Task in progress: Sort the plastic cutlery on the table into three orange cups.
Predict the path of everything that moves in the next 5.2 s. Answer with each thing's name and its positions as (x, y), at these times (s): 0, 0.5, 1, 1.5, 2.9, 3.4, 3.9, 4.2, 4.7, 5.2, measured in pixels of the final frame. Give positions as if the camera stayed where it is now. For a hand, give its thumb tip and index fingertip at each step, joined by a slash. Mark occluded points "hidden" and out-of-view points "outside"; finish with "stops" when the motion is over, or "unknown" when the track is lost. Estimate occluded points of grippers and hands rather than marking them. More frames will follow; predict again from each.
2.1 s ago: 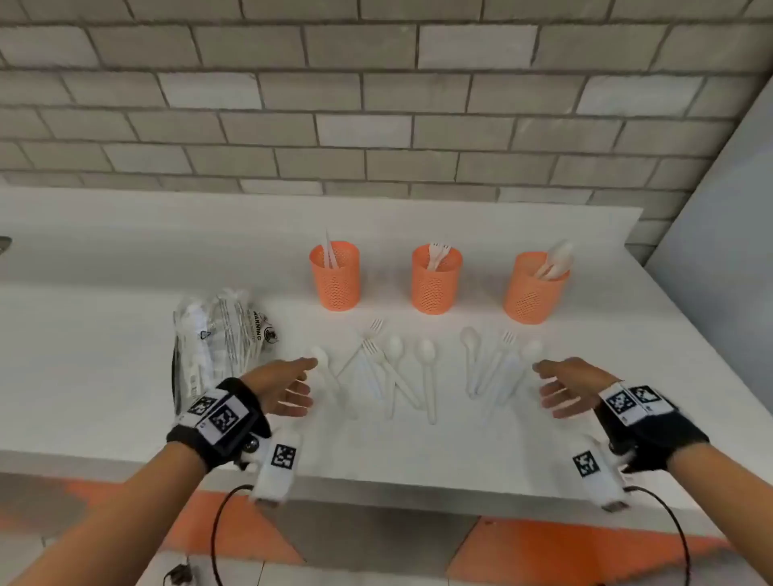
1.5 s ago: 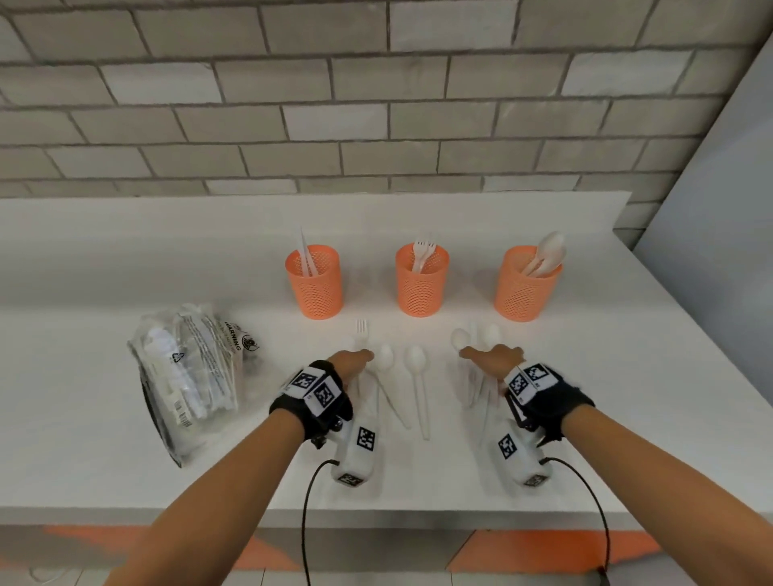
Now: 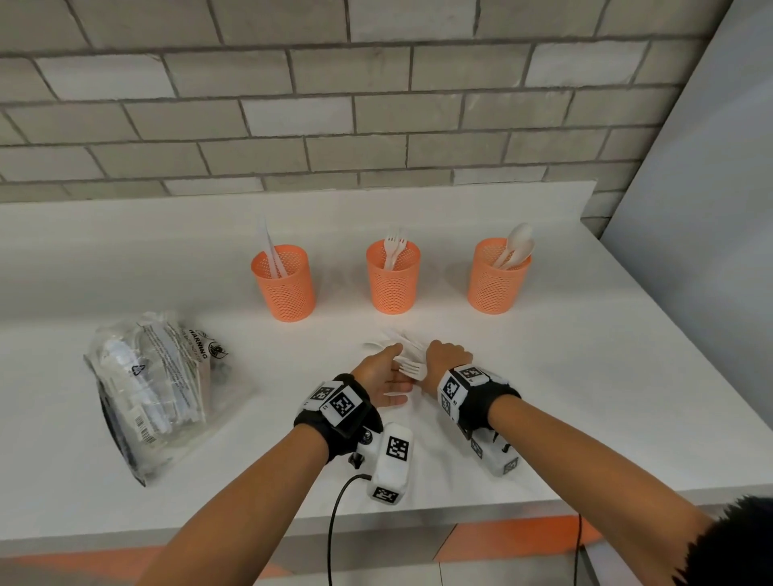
bunch of white plastic spoons and other cutlery: (402, 356) (402, 361) (398, 366) (420, 351) (437, 274) (434, 280) (429, 304) (430, 312) (430, 327) (438, 336)
left hand: (401, 347)/(414, 370) (410, 346)/(422, 369) (405, 350)/(417, 373) (396, 356)/(398, 378) (391, 341)/(423, 349) (410, 330)/(439, 333) (417, 349)/(439, 356) (403, 322)/(407, 323) (403, 278)/(403, 295) (318, 197)/(340, 199)
right hand: (420, 378)/(434, 356) (424, 372)/(427, 365) (414, 372)/(421, 360) (432, 383)/(442, 362) (404, 293)/(407, 297) (397, 305)/(406, 294) (398, 321)/(399, 313) (405, 328)/(406, 325) (401, 344)/(406, 336) (408, 350)/(420, 347)

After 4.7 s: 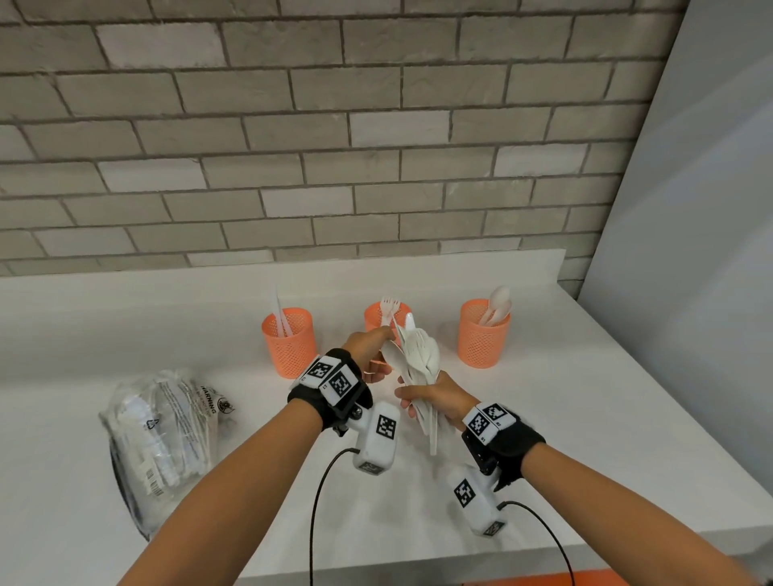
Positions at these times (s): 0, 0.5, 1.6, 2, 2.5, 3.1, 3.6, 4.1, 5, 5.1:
bunch of white plastic spoons and other cutlery: (420, 377) (428, 384) (426, 377) (423, 375) (417, 370) (411, 374) (402, 374) (404, 367) (394, 356) (391, 356)
white plastic knives: hidden (348, 290) (385, 317) (376, 306) (331, 309) (359, 307) (339, 307) (226, 255) (294, 300) (277, 317)
left hand: (395, 333)/(395, 348) (324, 267)/(342, 269) (406, 324)/(399, 329) (391, 305)/(389, 313) (360, 306)/(362, 309) (376, 304)/(373, 312) (345, 303)/(347, 309) (233, 244)/(236, 243) (298, 282)/(300, 276) (323, 301)/(327, 300)
right hand: (395, 394)/(399, 386) (401, 399)/(412, 396) (401, 375)/(405, 381) (398, 377)/(399, 377) (395, 383)/(399, 378) (391, 391)/(394, 384) (385, 396)/(385, 390) (383, 371)/(391, 374) (372, 361)/(377, 359) (372, 362)/(377, 360)

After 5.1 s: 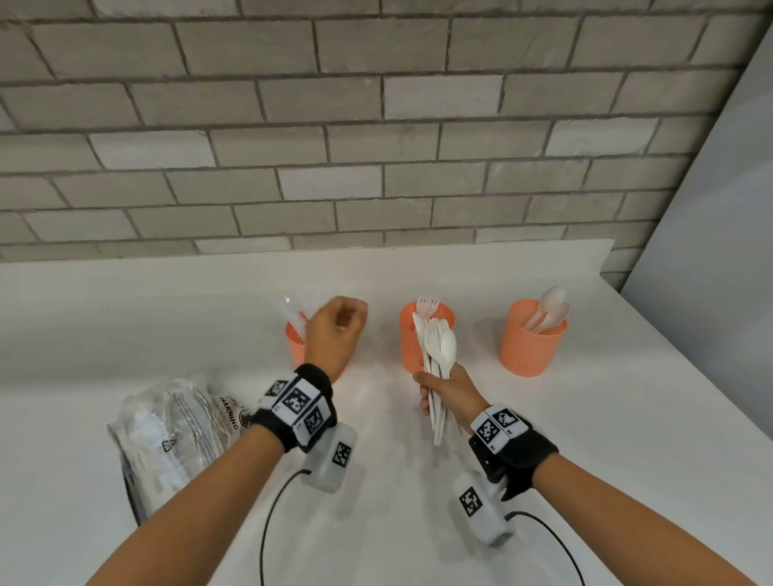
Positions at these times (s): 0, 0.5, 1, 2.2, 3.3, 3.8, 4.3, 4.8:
bunch of white plastic spoons and other cutlery: (437, 371) (435, 385) (448, 378) (493, 365) (478, 342) (484, 332) (500, 327) (533, 306)
white plastic forks: hidden (414, 346) (387, 300) (444, 320) (415, 308) (413, 280) (386, 294) (404, 292)
left hand: (361, 308)/(365, 307) (425, 348)/(416, 355) (404, 304)/(397, 292) (470, 321)/(465, 321) (441, 289)/(449, 313) (431, 273)/(435, 283) (380, 272)/(386, 266) (412, 251)/(418, 277)
right hand: (415, 376)/(421, 374) (409, 388)/(412, 379) (426, 379)/(430, 378) (462, 368)/(465, 358) (457, 346)/(465, 352) (470, 337)/(462, 340) (481, 328)/(489, 344) (502, 298)/(521, 317)

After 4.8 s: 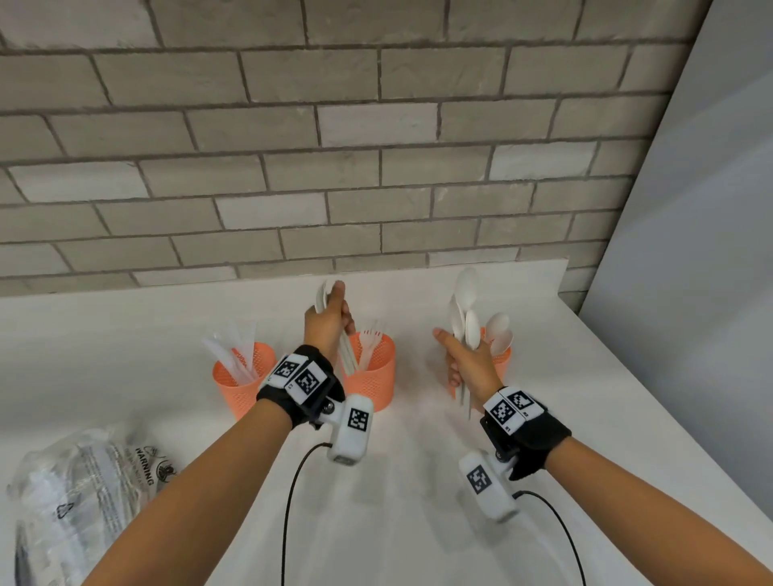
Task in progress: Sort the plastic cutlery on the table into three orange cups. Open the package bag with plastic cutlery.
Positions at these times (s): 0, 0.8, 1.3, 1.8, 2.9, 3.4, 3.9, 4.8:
bunch of white plastic spoons and other cutlery: (466, 338) (507, 297) hidden hidden (488, 341) stops
white plastic forks: (335, 326) (369, 344) stops
left hand: (340, 283)/(345, 311) (362, 308)/(375, 306) unknown
right hand: (436, 330)/(454, 350) (480, 291)/(488, 313) unknown

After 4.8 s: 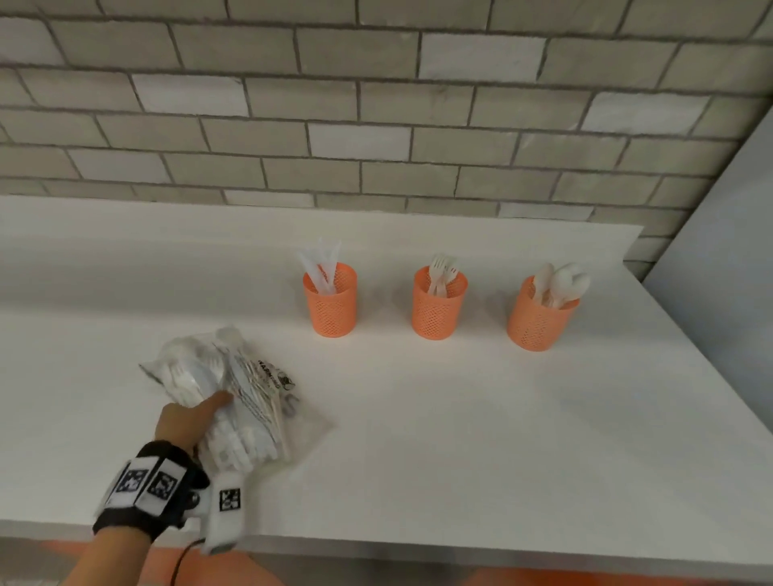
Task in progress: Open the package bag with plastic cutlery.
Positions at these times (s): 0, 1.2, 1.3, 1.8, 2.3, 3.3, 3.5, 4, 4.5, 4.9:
clear plastic zip bag of cutlery: hidden hidden hidden hidden hidden (501, 345) (501, 347) (504, 356) (484, 334) (486, 340)

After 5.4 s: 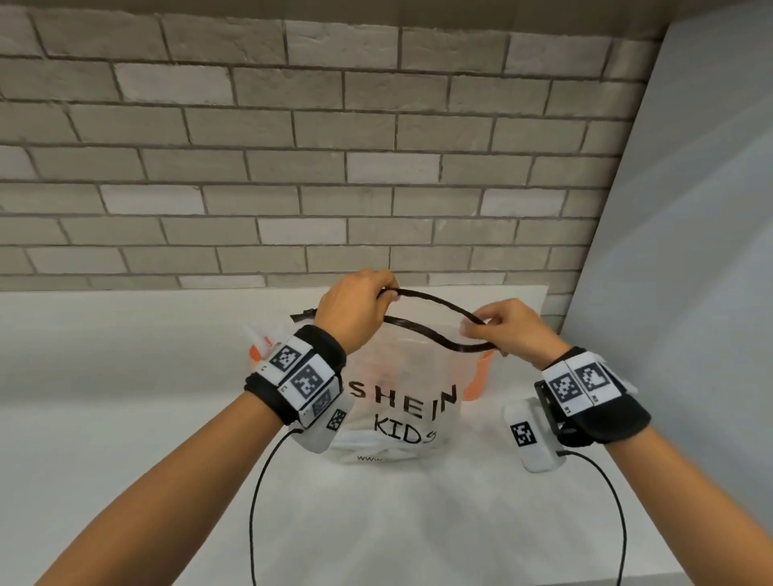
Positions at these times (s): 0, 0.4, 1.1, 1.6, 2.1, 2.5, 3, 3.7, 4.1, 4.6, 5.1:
clear plastic zip bag of cutlery: (396, 389) (402, 406) (416, 413) (402, 445) (411, 445) (415, 450) (409, 447) (399, 440) (399, 439) (431, 455) (440, 469)
left hand: (395, 285)/(395, 288) (368, 366)/(349, 360) (388, 422)/(377, 426) (354, 403)/(365, 411) (360, 414)/(369, 424) (382, 421)/(385, 448) (368, 424)/(368, 415) (334, 431)/(355, 416) (340, 451)/(354, 420) (432, 497)/(419, 504) (416, 427)/(419, 411)
right hand: (460, 326)/(463, 330) (456, 336)/(448, 329) (478, 368)/(456, 360) (423, 446)/(431, 465) (452, 428)/(441, 424) (449, 405)/(445, 416) (442, 426)/(450, 419) (443, 422)/(436, 413) (451, 436)/(427, 409) (421, 458)/(453, 445) (481, 463)/(463, 414)

